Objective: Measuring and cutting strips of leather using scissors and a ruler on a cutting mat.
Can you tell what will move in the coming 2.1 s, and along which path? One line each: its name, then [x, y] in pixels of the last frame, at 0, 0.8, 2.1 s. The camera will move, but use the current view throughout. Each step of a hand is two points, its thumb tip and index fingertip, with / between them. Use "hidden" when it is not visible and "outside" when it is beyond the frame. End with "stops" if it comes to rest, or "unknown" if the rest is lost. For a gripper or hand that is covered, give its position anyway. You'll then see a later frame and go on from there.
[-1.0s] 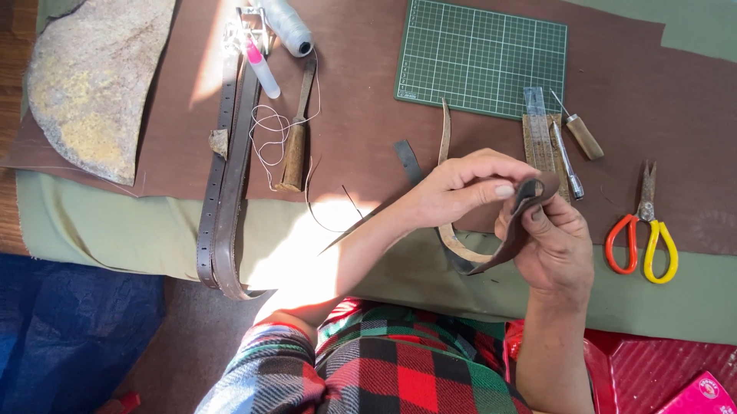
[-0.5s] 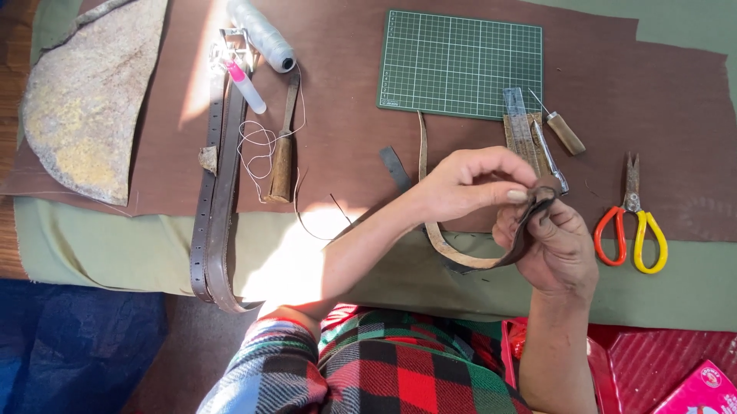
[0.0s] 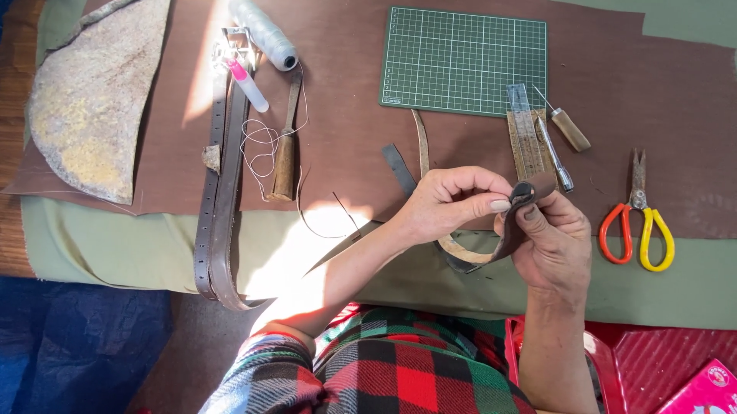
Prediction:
brown leather strip with tan underside: [510, 230] [506, 229] [484, 238]
left hand: [512, 206]/[522, 191] [499, 202]/[506, 194] [492, 184]/[492, 173]
right hand: [519, 204]/[519, 198] [513, 204]/[519, 199] [489, 210]/[493, 209]

